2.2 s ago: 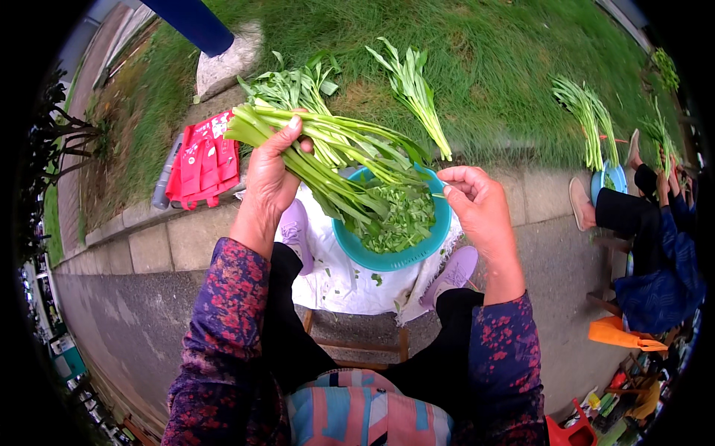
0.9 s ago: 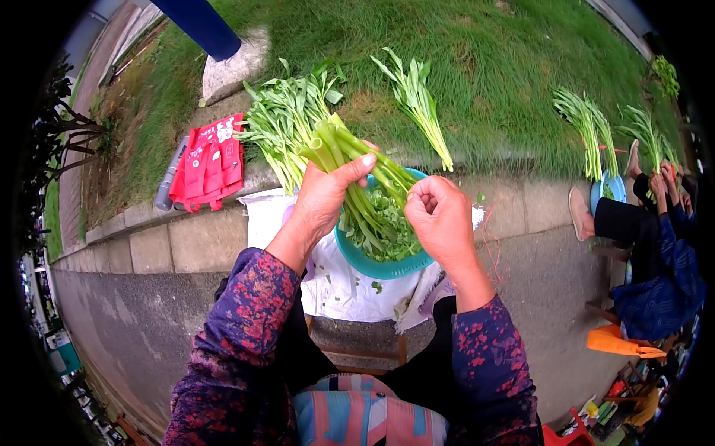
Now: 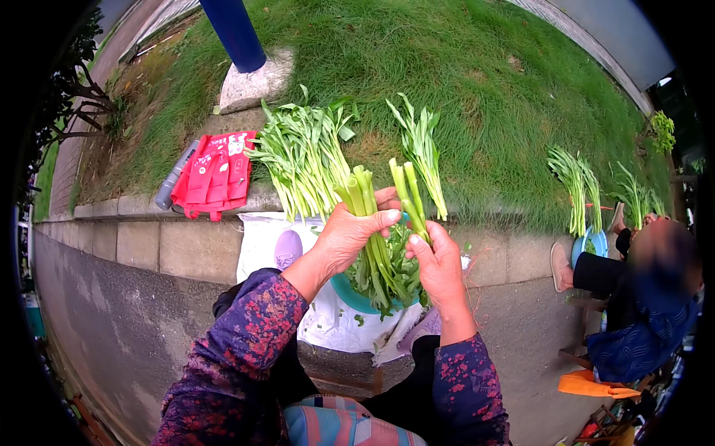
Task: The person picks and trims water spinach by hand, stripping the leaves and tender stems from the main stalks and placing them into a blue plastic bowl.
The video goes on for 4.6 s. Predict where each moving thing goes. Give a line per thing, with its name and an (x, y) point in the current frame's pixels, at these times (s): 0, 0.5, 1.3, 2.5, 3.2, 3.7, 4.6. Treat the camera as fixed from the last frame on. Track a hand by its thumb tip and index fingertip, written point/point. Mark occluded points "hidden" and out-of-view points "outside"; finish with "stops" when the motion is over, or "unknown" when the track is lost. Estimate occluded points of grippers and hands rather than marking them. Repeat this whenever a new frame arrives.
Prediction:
bunch of water spinach: (380, 240) (379, 242) (376, 220) (325, 195) (328, 197) (345, 214) (350, 230)
left hand: (396, 210)/(395, 196) (391, 208)/(392, 203) (397, 228)/(401, 209) (375, 230)/(390, 212) (372, 235)/(388, 217) (324, 161)/(335, 153) (324, 193)/(346, 181)
right hand: (410, 237)/(410, 226) (418, 238)/(406, 237) (416, 239)/(418, 227) (409, 248)/(404, 255) (402, 273)/(403, 280) (417, 280)/(425, 287) (418, 245)/(419, 243)

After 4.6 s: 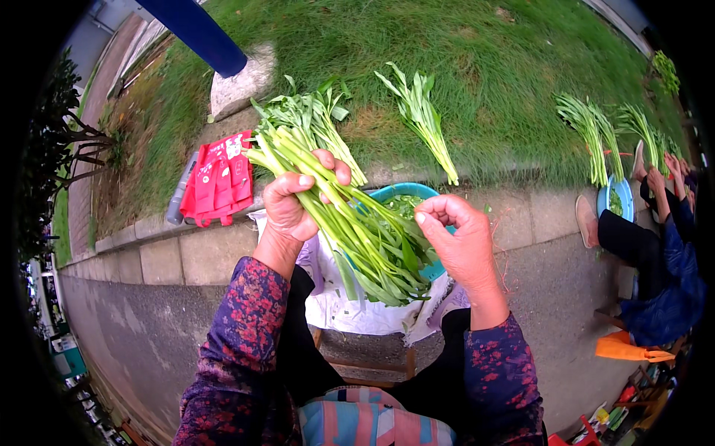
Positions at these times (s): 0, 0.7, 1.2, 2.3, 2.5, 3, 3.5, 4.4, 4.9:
bunch of water spinach: (341, 212) (363, 215) (371, 213) (319, 190) (317, 191) (373, 219) (377, 222) (377, 227) (331, 201)
left hand: (305, 179)/(328, 162) (355, 192)/(372, 174) (393, 231)/(396, 198) (313, 141)/(307, 146) (315, 145)/(309, 149) (386, 182)/(380, 183) (395, 188)/(388, 190) (395, 188)/(388, 187) (329, 154)/(328, 155)
right hand: (421, 217)/(422, 214) (395, 216)/(395, 219) (407, 224)/(413, 227) (428, 216)/(426, 210) (432, 231)/(430, 221) (396, 231)/(400, 215) (397, 226)/(404, 219) (399, 224)/(406, 221) (420, 216)/(429, 216)

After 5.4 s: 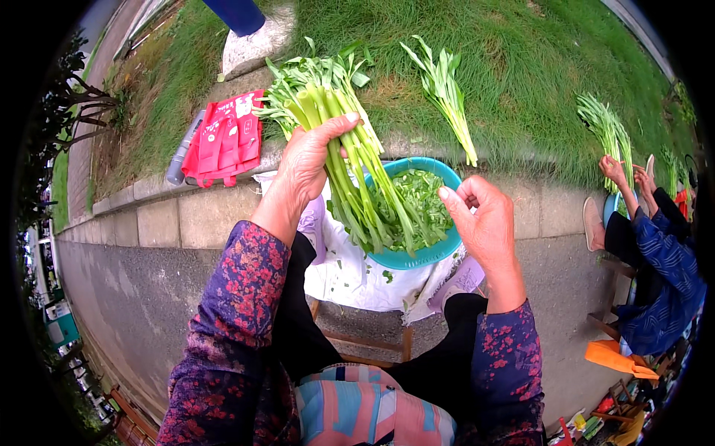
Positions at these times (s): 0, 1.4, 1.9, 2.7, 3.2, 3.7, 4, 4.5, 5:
bunch of water spinach: (352, 167) (398, 205) (429, 215) (422, 208) (422, 206) (416, 196) (418, 201) (415, 215) (413, 215)
left hand: (354, 115)/(355, 115) (403, 132)/(425, 147) (434, 158)/(451, 161) (428, 151)/(427, 157) (438, 155)/(432, 155) (424, 141)/(425, 141) (429, 145)/(426, 142) (446, 189)/(452, 172) (440, 163)/(439, 172)
right hand: (449, 196)/(458, 198) (444, 184)/(445, 174) (425, 191)/(426, 174) (461, 180)/(443, 176) (443, 179)/(431, 175) (442, 186)/(428, 187) (440, 185)/(421, 190) (433, 196)/(407, 204) (442, 181)/(404, 194)

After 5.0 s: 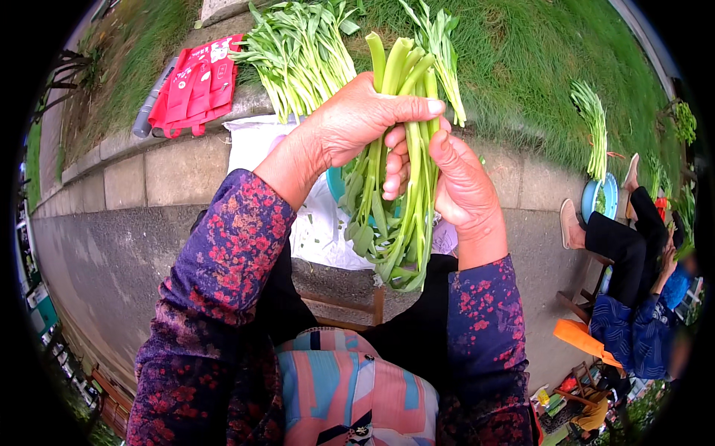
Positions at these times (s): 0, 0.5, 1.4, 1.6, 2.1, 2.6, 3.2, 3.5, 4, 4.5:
bunch of water spinach: (404, 162) (366, 112) (353, 87) (336, 75) (333, 66) (354, 76) (341, 79) (347, 80) (354, 79) (375, 108)
left hand: (442, 107)/(437, 119) (371, 41)/(371, 43) (307, 22)/(311, 21) (310, 18)/(311, 18) (320, 25)/(312, 18) (327, 27)/(321, 21) (290, 19)/(287, 18) (294, 22)/(293, 19) (340, 28)/(334, 22) (398, 72)/(395, 63)
right hand: (443, 126)/(395, 138) (450, 129)/(443, 129) (461, 150)/(460, 140) (469, 151)/(467, 150) (484, 147)/(481, 152) (508, 141)/(506, 144) (494, 142)/(493, 138) (487, 143)/(484, 129) (479, 149)/(474, 154) (467, 143)/(473, 125)

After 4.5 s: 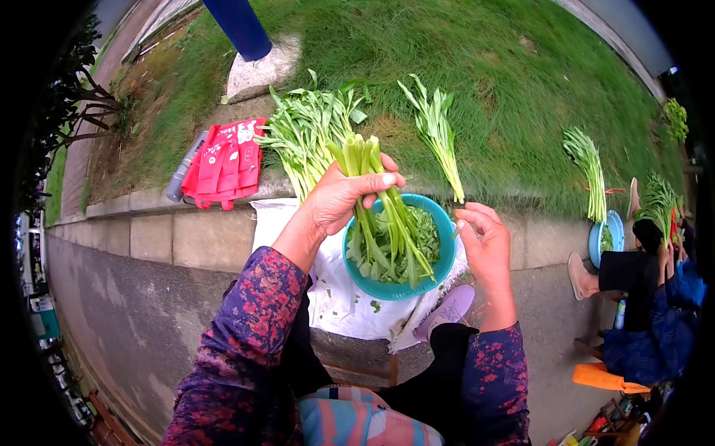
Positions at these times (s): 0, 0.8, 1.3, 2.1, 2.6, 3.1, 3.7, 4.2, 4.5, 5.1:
bunch of water spinach: (378, 206) (404, 239) (424, 243) (421, 240) (416, 254) (412, 243) (421, 237) (377, 210) (363, 201) (358, 181)
left hand: (394, 176)/(392, 165) (410, 171)/(425, 181) (429, 185)/(437, 192) (438, 200)/(449, 191) (449, 245)/(462, 218) (436, 211)/(445, 202) (440, 210)/(449, 195) (371, 149)/(372, 155) (357, 142)/(357, 149) (388, 174)/(375, 159)
right hand: (459, 224)/(464, 206) (450, 218)/(448, 217) (428, 221)/(425, 210) (426, 220)/(422, 205) (418, 245)/(409, 219) (426, 231)/(419, 198) (435, 209)/(432, 210) (435, 231)/(434, 227) (420, 244)/(420, 239) (453, 228)/(454, 233)

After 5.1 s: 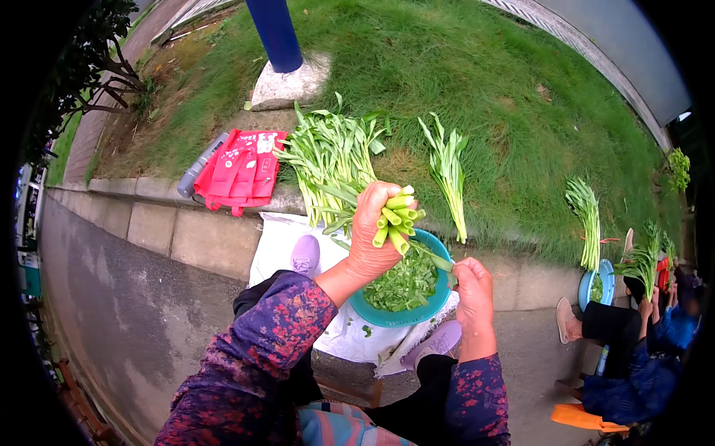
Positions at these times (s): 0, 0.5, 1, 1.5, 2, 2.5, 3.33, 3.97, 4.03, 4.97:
bunch of water spinach: (380, 214) (370, 210) (365, 246) (355, 251) (357, 256) (395, 244) (404, 267) (391, 260) stops
left hand: (408, 211)/(399, 196) (420, 227)/(418, 208) (407, 257)/(417, 247) (403, 267)/(414, 259) (404, 274)/(415, 267) (418, 244)/(427, 236) (429, 265)/(433, 256) (400, 278)/(410, 274) (398, 278)/(408, 274) (406, 268)/(415, 258)
right hand: (456, 267)/(456, 272) (431, 290)/(429, 289) (467, 269)/(470, 261) (454, 274)/(456, 266) (452, 277)/(455, 270) (469, 288)/(469, 288) (459, 266)/(462, 258) (448, 278)/(450, 268) (446, 279)/(449, 271) (484, 268)/(483, 272)

